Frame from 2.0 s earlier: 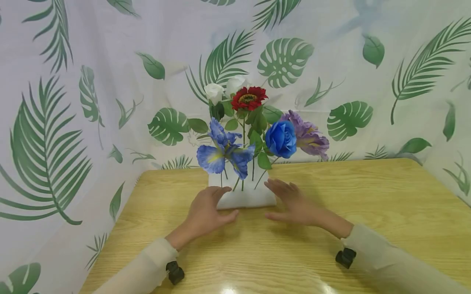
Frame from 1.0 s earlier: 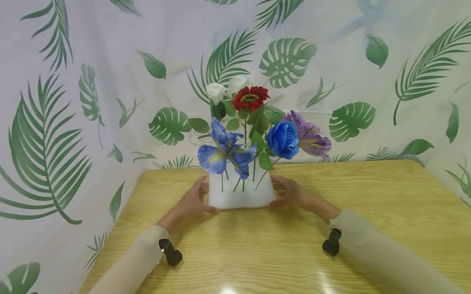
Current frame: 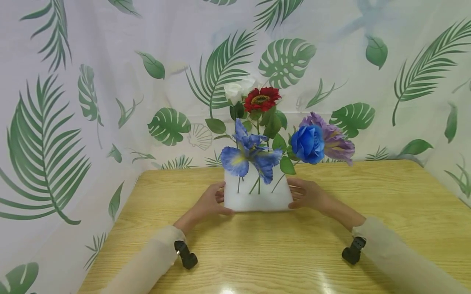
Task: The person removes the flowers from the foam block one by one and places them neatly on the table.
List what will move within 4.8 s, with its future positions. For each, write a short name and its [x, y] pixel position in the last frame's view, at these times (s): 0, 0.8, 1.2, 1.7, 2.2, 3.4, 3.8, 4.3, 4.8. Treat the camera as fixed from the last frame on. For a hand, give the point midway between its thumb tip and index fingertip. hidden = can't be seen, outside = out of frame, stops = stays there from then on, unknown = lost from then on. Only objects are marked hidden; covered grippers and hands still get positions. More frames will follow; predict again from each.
white foam block: [257, 192] [290, 191] [303, 190] [307, 189] stops
blue iris: [249, 157] [296, 158] [314, 156] [320, 155] stops
white rose with dark leaves: [236, 114] [270, 115] [285, 115] [290, 113] stops
blue rose: [303, 148] [354, 148] [376, 148] [384, 146] stops
left hand: [237, 192] [268, 193] [279, 192] [283, 191] [283, 190] [293, 177] stops
right hand: [290, 189] [324, 188] [336, 188] [342, 185] [334, 178] [334, 181] stops

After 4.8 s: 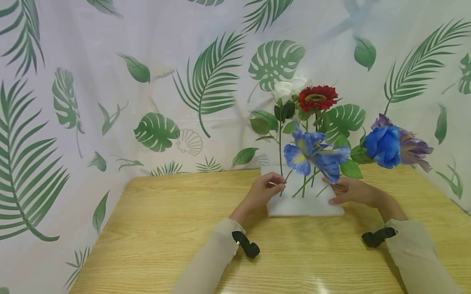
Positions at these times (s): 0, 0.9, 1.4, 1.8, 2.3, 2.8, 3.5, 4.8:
blue iris: [311, 156] [304, 150] [302, 148] [299, 145] [297, 143] [299, 144] [289, 129] [265, 136]
left hand: [288, 181] [288, 180] [287, 180] [287, 179] [287, 178] [287, 178] [284, 172] [255, 176]

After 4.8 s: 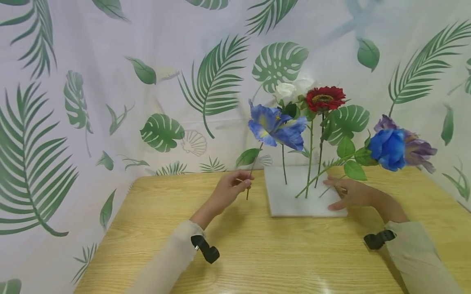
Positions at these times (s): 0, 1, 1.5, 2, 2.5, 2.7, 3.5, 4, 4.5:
blue iris: [268, 137] [215, 132] [187, 138] [167, 145] [163, 153] [162, 157] [159, 169] [159, 176] [160, 178]
left hand: [258, 176] [222, 180] [195, 185] [175, 190] [169, 197] [166, 199] [161, 207] stops

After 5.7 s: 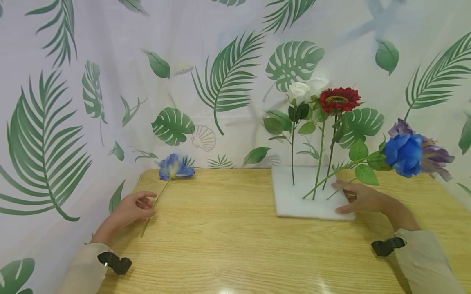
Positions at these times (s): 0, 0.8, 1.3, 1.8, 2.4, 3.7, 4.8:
white rose with dark leaves: [294, 118] [294, 118] [294, 118] [294, 118] [294, 118] [304, 123] [292, 115]
left hand: [171, 199] [200, 178] [247, 171] [282, 171] [297, 175] [298, 171] [291, 166]

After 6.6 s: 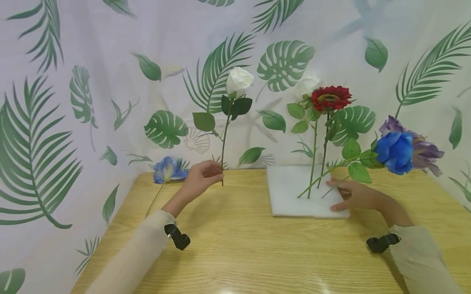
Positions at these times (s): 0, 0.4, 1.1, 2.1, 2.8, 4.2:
white rose with dark leaves: [229, 115] [206, 120] [173, 130] [179, 162] [178, 180] [178, 189]
left hand: [232, 171] [215, 176] [188, 187] [172, 214] [165, 224] [167, 224]

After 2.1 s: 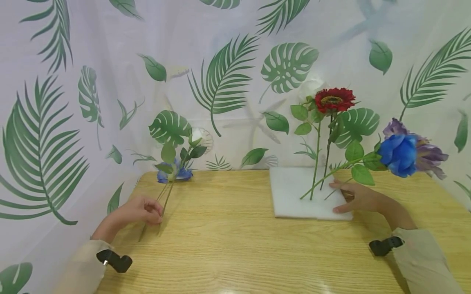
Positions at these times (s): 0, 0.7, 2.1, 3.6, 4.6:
white rose with dark leaves: [183, 162] [182, 180] [181, 188] stops
left hand: [175, 213] [168, 223] [170, 223] [179, 211] [268, 165]

